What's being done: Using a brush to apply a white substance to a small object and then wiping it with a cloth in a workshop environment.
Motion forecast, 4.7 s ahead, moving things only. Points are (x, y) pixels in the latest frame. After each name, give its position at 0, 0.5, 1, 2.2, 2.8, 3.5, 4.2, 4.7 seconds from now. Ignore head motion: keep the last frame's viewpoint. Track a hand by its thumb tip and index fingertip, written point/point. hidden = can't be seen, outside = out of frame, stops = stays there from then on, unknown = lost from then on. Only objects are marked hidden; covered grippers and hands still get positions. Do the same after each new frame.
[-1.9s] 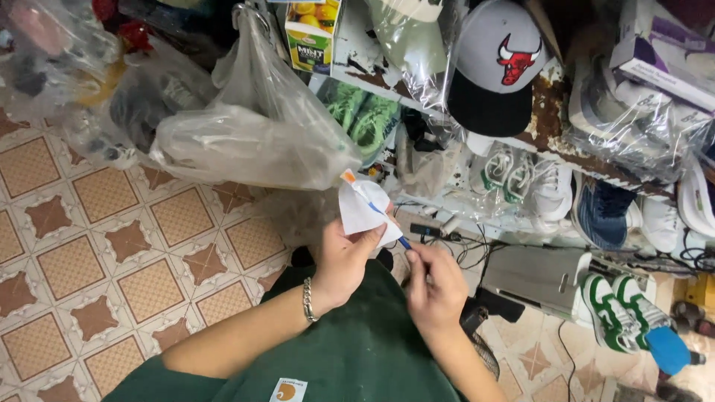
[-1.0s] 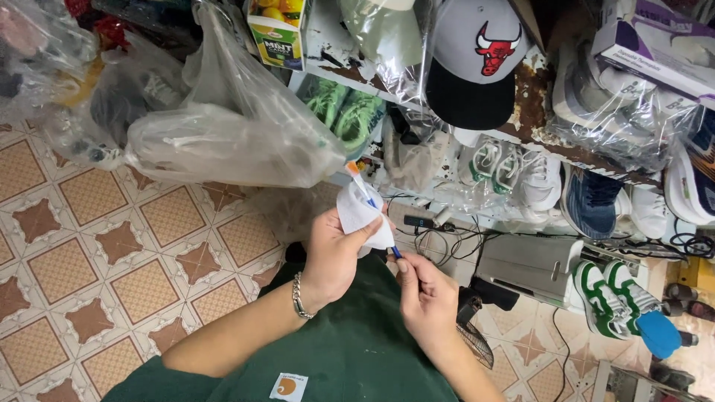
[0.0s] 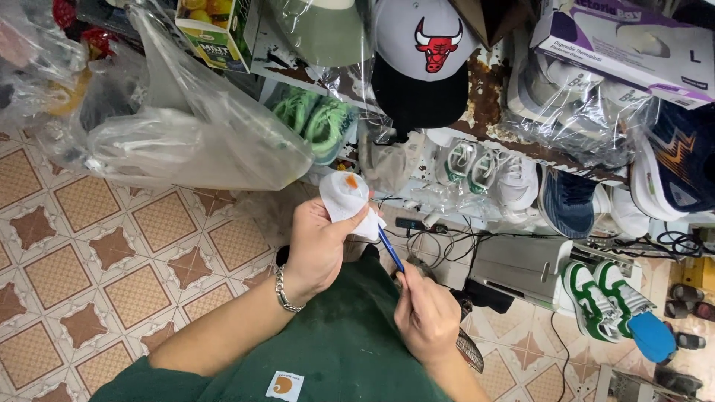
blue paintbrush with orange bristles: (385, 239) (419, 261) (404, 244) (387, 232) (384, 239) (366, 239) (344, 239) (337, 233)
white wiping cloth: (347, 201) (290, 143) (389, 225) (372, 229) (367, 228) (338, 216) (318, 216) (315, 209)
left hand: (368, 209)/(371, 202) (323, 165)/(313, 147) (397, 246)/(406, 227) (391, 241)/(391, 229) (386, 244)/(383, 233) (361, 236)/(355, 221) (338, 239)/(330, 236) (336, 227)/(331, 213)
right hand: (402, 278)/(405, 264) (434, 298)/(436, 287) (421, 283)/(400, 284) (406, 278)/(406, 266) (397, 278)/(386, 270) (380, 272)/(371, 251) (352, 272)/(344, 258) (352, 274)/(346, 256)

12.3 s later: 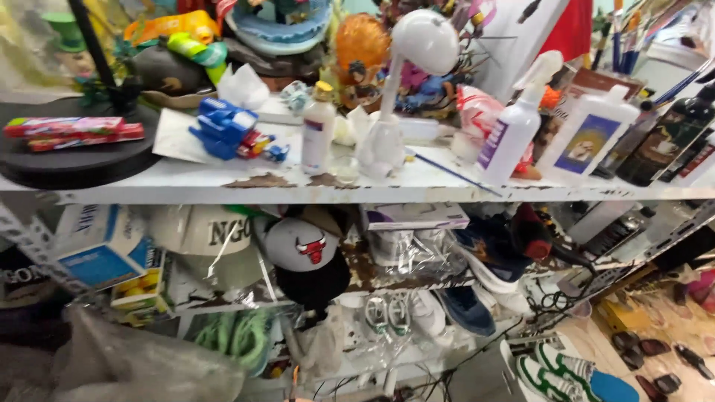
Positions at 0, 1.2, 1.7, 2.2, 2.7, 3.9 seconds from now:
blue paintbrush with orange bristles: hidden (304, 374) (342, 333) (356, 302) (314, 294) (295, 74)
white PECA bottle with black label: hidden (369, 387) (384, 385) (385, 395) (387, 368) (412, 162)
black nozzle bottle cap: hidden (376, 358) (383, 370) (382, 365) (372, 328) hidden

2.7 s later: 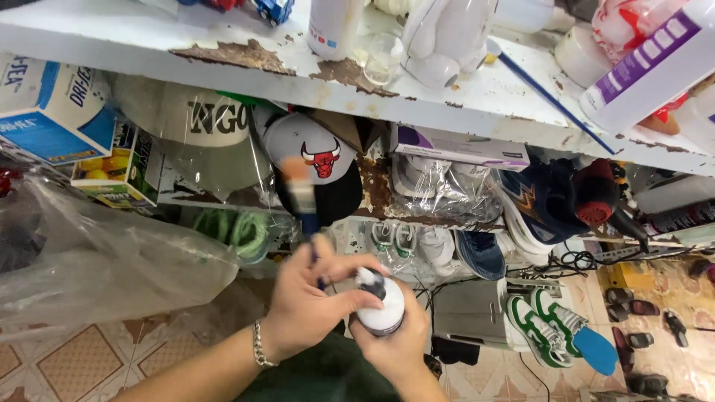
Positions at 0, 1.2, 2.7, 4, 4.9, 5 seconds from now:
blue paintbrush with orange bristles: (308, 229) outside outside outside outside outside
white PECA bottle with black label: (380, 310) (491, 75) (486, 73) (466, 66) (453, 62) (454, 59)
left hand: (378, 299)/(326, 277) outside outside outside outside outside
right hand: (357, 315)/(378, 282) (454, 134)/(504, 48) (481, 132)/(513, 49) (476, 119)/(506, 43) (478, 115)/(507, 64) (481, 113)/(510, 63)

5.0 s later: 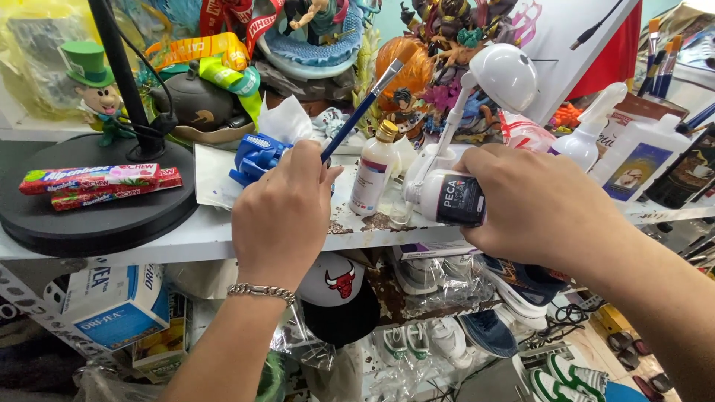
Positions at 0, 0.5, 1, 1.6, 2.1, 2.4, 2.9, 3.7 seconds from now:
blue paintbrush with orange bristles: (351, 121) (351, 122) (351, 120) (354, 117) (352, 120) (350, 121) (321, 120) (346, 137)
white PECA bottle with black label: (447, 198) (446, 198) (446, 197) (447, 197) (450, 198) (451, 199) (447, 207) (457, 233)
black nozzle bottle cap: hidden hidden hidden hidden hidden hidden (320, 156) (438, 186)
left hand: (337, 172)/(313, 169) (338, 172)/(314, 170) (336, 171)/(313, 171) (336, 172)/(313, 172) (337, 172)/(314, 171) (337, 171)/(314, 167) (341, 167)/(312, 160) (449, 197)/(383, 218)
right hand: (476, 226)/(481, 194) (477, 226)/(480, 193) (479, 223)/(481, 192) (476, 225)/(482, 192) (467, 228)/(474, 188) (460, 234)/(474, 191) (437, 242)/(477, 202) (425, 260)/(469, 227)

